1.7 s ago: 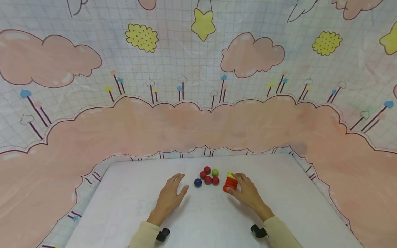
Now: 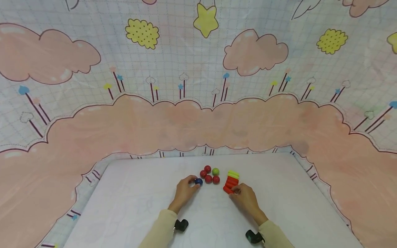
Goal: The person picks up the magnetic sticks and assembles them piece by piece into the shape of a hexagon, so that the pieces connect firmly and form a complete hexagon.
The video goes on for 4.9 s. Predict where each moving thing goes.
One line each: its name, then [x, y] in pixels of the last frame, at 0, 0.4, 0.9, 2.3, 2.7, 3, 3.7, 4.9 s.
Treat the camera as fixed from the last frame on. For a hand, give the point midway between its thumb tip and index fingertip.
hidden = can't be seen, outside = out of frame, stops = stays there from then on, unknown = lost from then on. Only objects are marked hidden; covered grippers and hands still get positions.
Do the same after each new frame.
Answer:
blue magnetic ball: [198, 182] [199, 182] [197, 184] [196, 196] [191, 199] [187, 201] [184, 201] [182, 199]
red magnetic stick: [228, 190] [228, 191] [223, 189] [208, 195] [202, 198] [199, 199] [195, 199] [194, 197]
left hand: [195, 181] [195, 182] [194, 184] [195, 195] [197, 199] [195, 199] [191, 199] [190, 197]
right hand: [227, 193] [227, 193] [222, 191] [207, 194] [201, 197] [206, 192] [214, 179] [216, 178]

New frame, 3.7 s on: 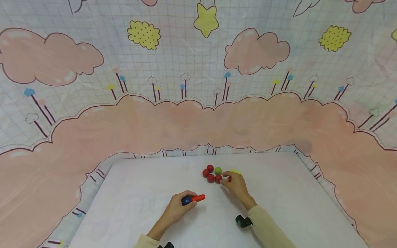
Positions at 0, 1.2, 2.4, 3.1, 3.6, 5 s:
red magnetic stick: [198, 198] [197, 196] [200, 197] [202, 198] [198, 205] [191, 203]
red magnetic ball: [218, 178] [222, 178] [218, 191] [214, 194] [206, 201] [199, 199]
left hand: [194, 198] [192, 196] [196, 197] [198, 198] [202, 202] [195, 200]
right hand: [217, 178] [219, 177] [214, 191] [210, 194] [203, 201] [233, 186]

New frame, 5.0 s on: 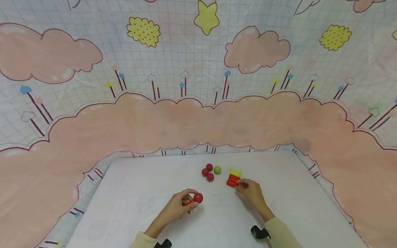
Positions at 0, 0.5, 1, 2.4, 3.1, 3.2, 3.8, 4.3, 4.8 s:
red magnetic ball: [198, 198] [198, 198] [196, 198] [198, 197] [201, 200] [202, 201] [198, 204] [192, 205] [191, 206]
red magnetic stick: [231, 184] [231, 184] [232, 185] [220, 189] [215, 195] [215, 196] [208, 201] [203, 204] [203, 204]
left hand: [195, 199] [194, 199] [193, 198] [194, 198] [197, 201] [197, 202] [198, 206] stops
right hand: [232, 185] [232, 187] [232, 188] [220, 189] [215, 193] [214, 193] [207, 199] [204, 198] [210, 180]

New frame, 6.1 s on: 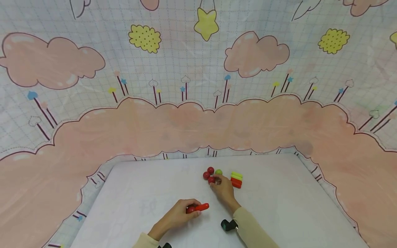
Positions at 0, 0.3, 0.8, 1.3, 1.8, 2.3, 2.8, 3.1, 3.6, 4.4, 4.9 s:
red magnetic stick: [202, 207] [201, 206] [201, 204] [201, 203] [200, 203] [201, 203] [196, 205] [194, 207] stops
red magnetic ball: [212, 180] [212, 180] [214, 181] [216, 185] [214, 193] [212, 199] [207, 202] [204, 204] stops
right hand: [207, 180] [208, 180] [210, 179] [211, 184] [210, 192] [207, 197] [203, 202] [206, 200] [221, 191] [232, 187] [235, 187]

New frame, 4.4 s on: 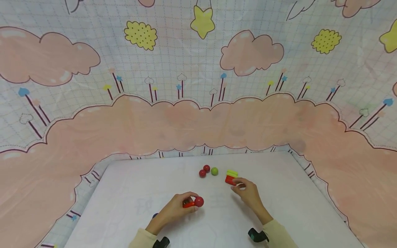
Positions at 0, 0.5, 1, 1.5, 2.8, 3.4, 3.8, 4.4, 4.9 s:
blue magnetic ball: [155, 216] [155, 216] [155, 216] [155, 217] [154, 217] [154, 217] [153, 217] [147, 221] [146, 221]
red magnetic ball: [199, 202] [198, 202] [199, 202] [199, 203] [198, 202] [198, 203] [197, 202] [190, 205] [188, 205]
red magnetic stick: [230, 182] [230, 182] [231, 183] [230, 185] [217, 191] [211, 198] [209, 199] [201, 203] [200, 203]
right hand: [228, 184] [231, 184] [230, 185] [230, 186] [218, 191] [212, 196] [208, 197] [203, 192] [204, 177]

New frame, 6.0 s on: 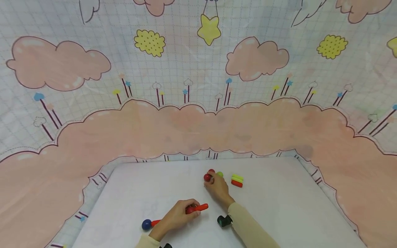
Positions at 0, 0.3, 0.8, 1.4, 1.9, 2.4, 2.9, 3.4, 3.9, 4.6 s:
red magnetic ball: [207, 178] [207, 180] [209, 182] [215, 182] [216, 189] [214, 195] [212, 199] [210, 202] stops
left hand: [197, 210] [197, 210] [196, 209] [198, 206] [198, 205] [198, 205] [201, 204] stops
right hand: [202, 178] [202, 181] [204, 182] [210, 183] [211, 189] [209, 195] [208, 199] [213, 197] [226, 189] [234, 186]

